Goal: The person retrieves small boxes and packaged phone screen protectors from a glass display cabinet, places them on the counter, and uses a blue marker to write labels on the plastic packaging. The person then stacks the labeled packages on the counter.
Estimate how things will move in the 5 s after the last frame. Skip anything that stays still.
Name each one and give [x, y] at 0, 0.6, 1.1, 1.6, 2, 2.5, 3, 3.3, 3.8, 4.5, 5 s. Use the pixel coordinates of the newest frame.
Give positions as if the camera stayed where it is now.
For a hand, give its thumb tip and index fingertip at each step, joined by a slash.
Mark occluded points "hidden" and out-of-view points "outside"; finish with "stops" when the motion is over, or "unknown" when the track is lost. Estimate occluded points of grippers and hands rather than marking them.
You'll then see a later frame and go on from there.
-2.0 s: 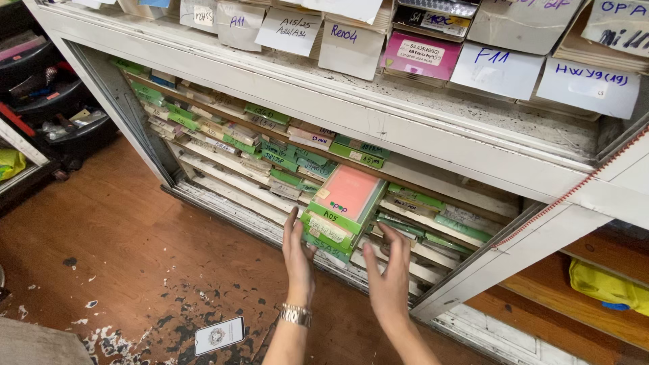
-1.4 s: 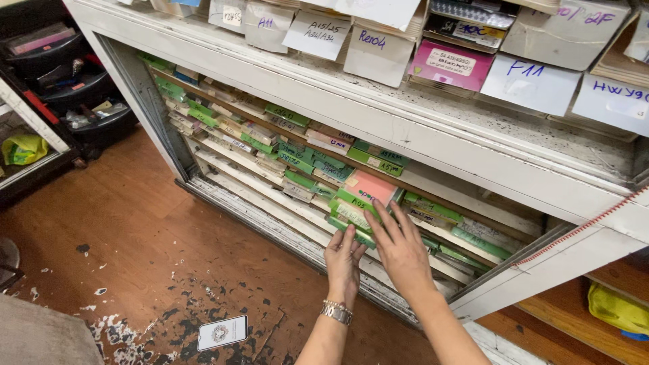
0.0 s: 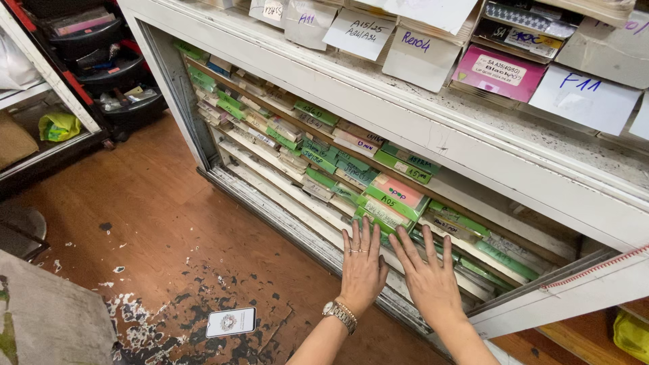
left hand: [382, 260]/[373, 222] [395, 252]/[391, 209] [394, 253]/[396, 213] [393, 252]/[401, 211] [407, 267]/[400, 232] [432, 242]/[425, 219] [567, 226]/[540, 183] unknown
right hand: [412, 272]/[391, 233] [424, 257]/[404, 219] [422, 267]/[409, 227] [411, 267]/[408, 224] [422, 269]/[436, 234] [457, 250]/[468, 219] outside unknown

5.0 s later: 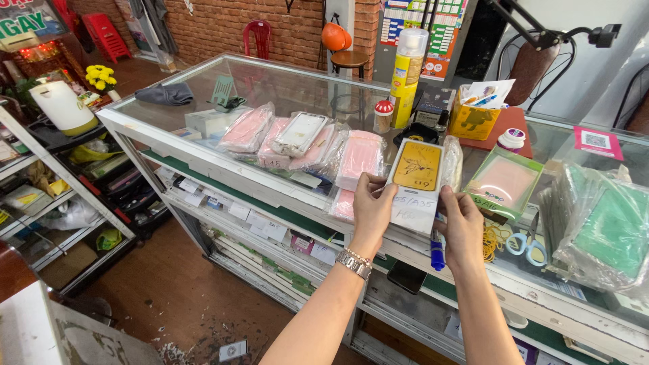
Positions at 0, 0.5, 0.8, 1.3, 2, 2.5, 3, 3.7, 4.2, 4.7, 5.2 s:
white box with yellow top: [415, 182] [339, 189] [237, 228] [230, 295] [287, 314] [293, 301] [307, 290] [312, 280] [310, 278] hidden hidden
left hand: [394, 185]/[386, 182] [303, 202]/[302, 200] [177, 246]/[208, 241] [172, 302]/[197, 302] [255, 309]/[269, 311] [263, 306]/[276, 303] [280, 292]/[293, 290] [308, 288]/[298, 282] [307, 297]/[295, 280] [297, 307]/[290, 296] [289, 288]/[290, 277]
right hand: [448, 187]/[441, 197] [354, 202]/[378, 185] [246, 245]/[289, 216] [233, 308]/[263, 293] [293, 319]/[295, 317] [291, 313]/[308, 303] [306, 302]/[324, 292] [320, 283]/[330, 277] [319, 288]/[328, 276] [308, 316]/[312, 304] [309, 294]/[307, 282]

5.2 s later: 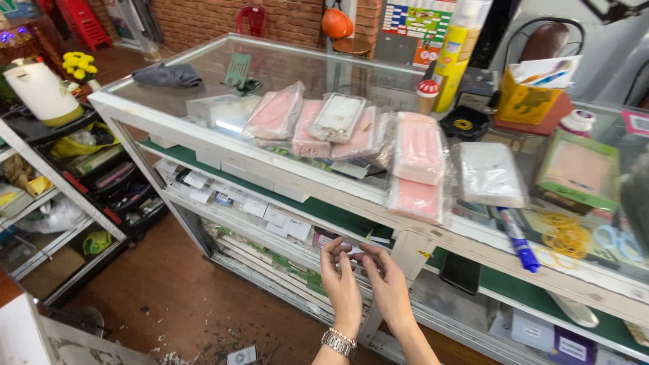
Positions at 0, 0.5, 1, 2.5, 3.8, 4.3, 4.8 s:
green SS A16 box with clear lid: [579, 172] [579, 172] [617, 158] [252, 246] [261, 203] [212, 160] [218, 57]
left hand: [344, 254]/[343, 242] [493, 168]/[494, 156] [603, 151]/[576, 162] [195, 252]/[213, 263] [240, 221]/[246, 221] [177, 178]/[173, 173] [178, 91]/[195, 89]
right hand: [365, 261]/[361, 249] [560, 200]/[562, 185] outside [279, 252]/[274, 254] [300, 217]/[296, 192] [282, 159]/[282, 153] [273, 67]/[274, 59]

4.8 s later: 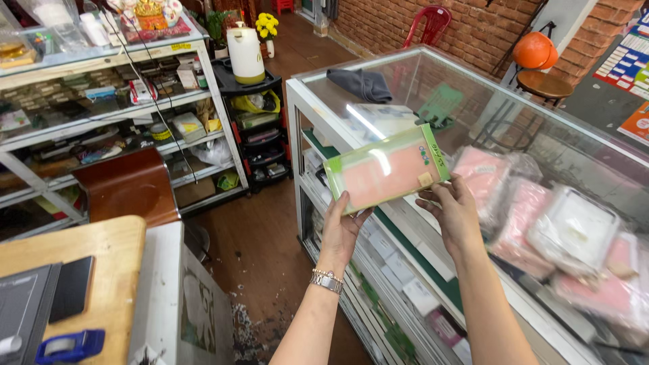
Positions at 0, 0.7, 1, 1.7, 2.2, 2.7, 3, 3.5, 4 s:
green SS A16 box with clear lid: [386, 169] [397, 144] [385, 152] [397, 156] stops
plastic-wrapped pack of pink screen protectors: [522, 225] [522, 225] [522, 225] [516, 217] [508, 214] [533, 202] [537, 208] [541, 201] [489, 226]
left hand: [345, 195]/[353, 186] [353, 160]/[361, 154] [376, 161]/[358, 153] [493, 262]/[503, 239] [476, 230]/[466, 243] [485, 218]/[479, 199] [456, 198]/[454, 185] [468, 185]/[463, 173] [484, 219]/[479, 203]
right hand: [436, 186]/[434, 173] [435, 144]/[448, 127] [477, 165]/[494, 148] [545, 242]/[553, 226] [487, 246]/[510, 239] [513, 236]/[547, 226] [536, 236]/[548, 238] [570, 256]/[546, 241] [535, 237]/[553, 215]

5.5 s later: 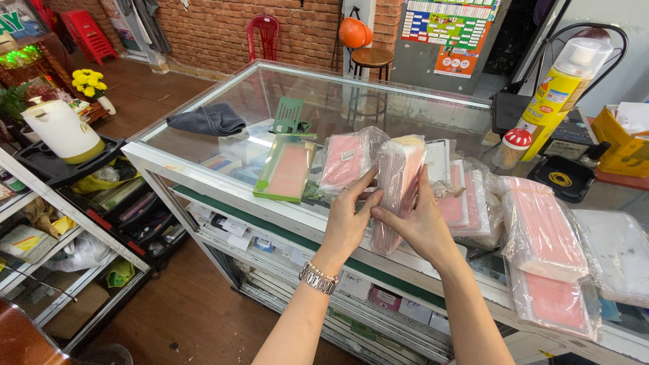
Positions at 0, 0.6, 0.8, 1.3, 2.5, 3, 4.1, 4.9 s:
plastic-wrapped pack of pink screen protectors: [398, 193] [405, 187] [383, 188] [360, 206] [401, 194] [404, 200] [390, 177] [405, 186]
left hand: [382, 194]/[376, 165] [398, 176]/[392, 158] [385, 179]/[365, 160] [346, 188]/[337, 174] [390, 161]/[384, 144] [390, 149]/[387, 147] [406, 148]/[394, 109] [422, 154]/[413, 134]
right hand: [377, 214]/[425, 165] [398, 199]/[434, 148] [393, 202]/[399, 171] [376, 209]/[383, 165] [425, 154]/[421, 148] [402, 167]/[409, 165] [407, 156]/[418, 132] [424, 164]/[435, 149]

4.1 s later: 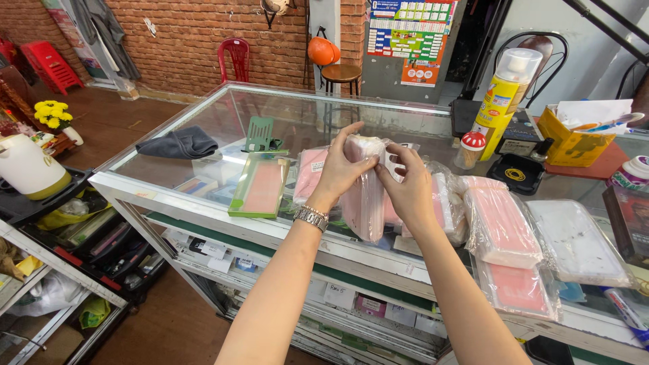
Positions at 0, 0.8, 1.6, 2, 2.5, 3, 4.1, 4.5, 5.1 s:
green SS A16 box with clear lid: [260, 186] [260, 186] [260, 186] [260, 186] [260, 186] [260, 186] [226, 192] [246, 201] [227, 184]
plastic-wrapped pack of pink screen protectors: [364, 189] [379, 197] [387, 199] [375, 199] [365, 202] hidden [379, 209] stops
stack of pink 21D glass protectors: hidden hidden hidden [406, 193] [470, 170] [348, 206] [285, 198] [285, 212] [285, 212]
thin bunch of pink screen protectors: hidden hidden hidden hidden hidden hidden hidden [249, 206] [315, 154]
left hand: [377, 160]/[363, 124] [392, 165]/[382, 146] [405, 180]/[391, 146] [397, 168]/[381, 145] [384, 163]/[354, 148] [330, 190]/[342, 188] [250, 227]/[189, 178] [250, 243]/[205, 187] [256, 185]/[211, 160]
right hand: [378, 167]/[387, 145] [394, 175]/[403, 159] [411, 181]/[419, 166] [409, 183]/[426, 168] [515, 165]/[519, 165] [359, 168]/[361, 169] [282, 199]/[306, 169] [267, 190]/[269, 189] [344, 134]/[343, 136]

